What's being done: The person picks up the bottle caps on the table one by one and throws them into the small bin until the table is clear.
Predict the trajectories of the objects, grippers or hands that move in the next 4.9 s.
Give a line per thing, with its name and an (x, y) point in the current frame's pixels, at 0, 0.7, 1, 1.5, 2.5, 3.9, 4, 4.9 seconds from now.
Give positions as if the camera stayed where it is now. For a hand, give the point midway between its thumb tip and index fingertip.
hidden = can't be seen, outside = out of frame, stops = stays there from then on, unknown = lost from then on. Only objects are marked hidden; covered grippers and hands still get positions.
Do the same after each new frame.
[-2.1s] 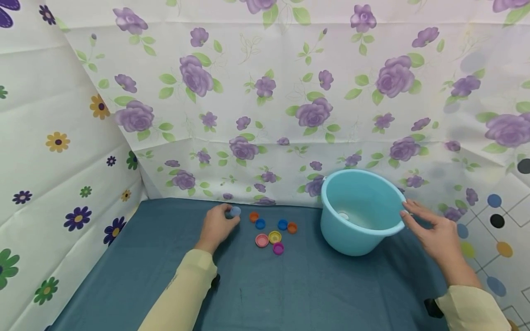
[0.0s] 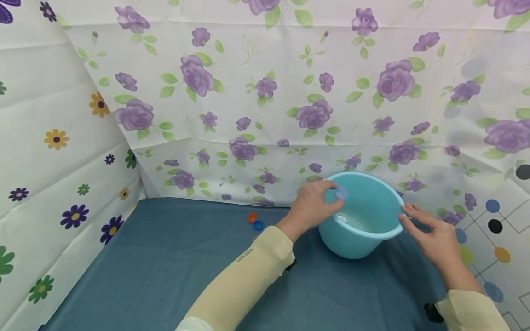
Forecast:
pale blue bottle cap: (341, 193) (350, 204) hidden hidden hidden hidden hidden hidden
left hand: (335, 194) (344, 204) (344, 204) (336, 199) (262, 188) (245, 215) (246, 216) (251, 216)

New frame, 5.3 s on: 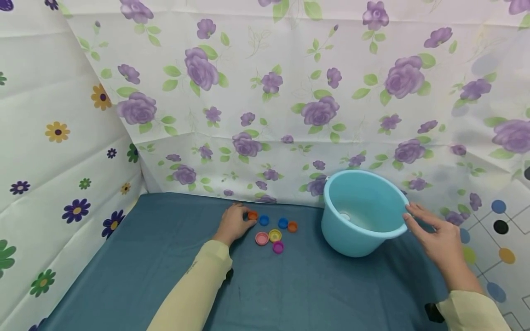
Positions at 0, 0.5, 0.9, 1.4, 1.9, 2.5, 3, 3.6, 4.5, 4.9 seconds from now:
orange bottle cap: (253, 215) (246, 216) (244, 210) (254, 196) (279, 185) (315, 178) (337, 181) (360, 195) hidden hidden
left hand: (251, 215) (246, 216) (243, 210) (254, 197) (278, 185) (313, 180) (334, 182) (357, 198) stops

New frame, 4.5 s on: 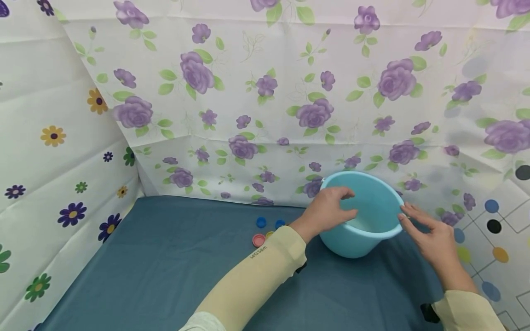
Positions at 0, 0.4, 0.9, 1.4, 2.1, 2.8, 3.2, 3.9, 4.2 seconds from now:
left hand: (351, 204) (351, 203) (330, 189) (290, 186) (262, 201) (254, 228) (254, 235) (257, 239) (258, 239)

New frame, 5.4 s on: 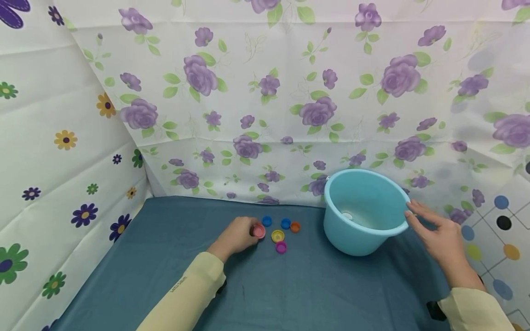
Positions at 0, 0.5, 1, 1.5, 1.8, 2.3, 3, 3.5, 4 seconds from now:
pink bottle cap: (259, 232) (258, 221) (264, 208) (279, 196) (288, 190) (308, 185) (338, 185) (353, 193) (363, 201)
left hand: (257, 231) (255, 222) (263, 207) (277, 197) (287, 191) (306, 186) (334, 186) (349, 194) (358, 202)

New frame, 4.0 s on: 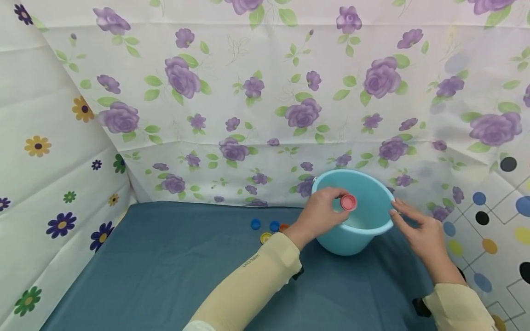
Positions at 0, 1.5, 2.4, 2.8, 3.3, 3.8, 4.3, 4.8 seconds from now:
left hand: (345, 203) (327, 193) (272, 185) (260, 192) (256, 205) (255, 211) (254, 216) (255, 219)

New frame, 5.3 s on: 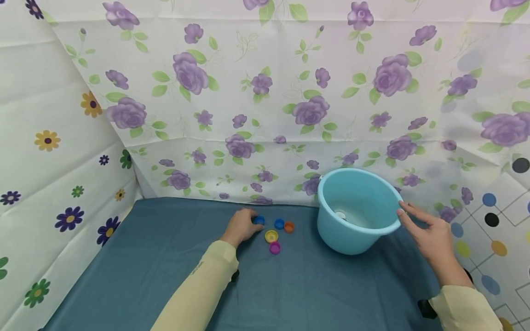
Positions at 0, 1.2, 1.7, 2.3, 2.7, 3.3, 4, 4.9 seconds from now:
blue bottle cap: (259, 221) (250, 221) (246, 213) (250, 201) (261, 193) (287, 181) (330, 181) (348, 193)
left hand: (258, 219) (249, 219) (246, 210) (249, 200) (261, 192) (286, 181) (326, 180) (346, 193)

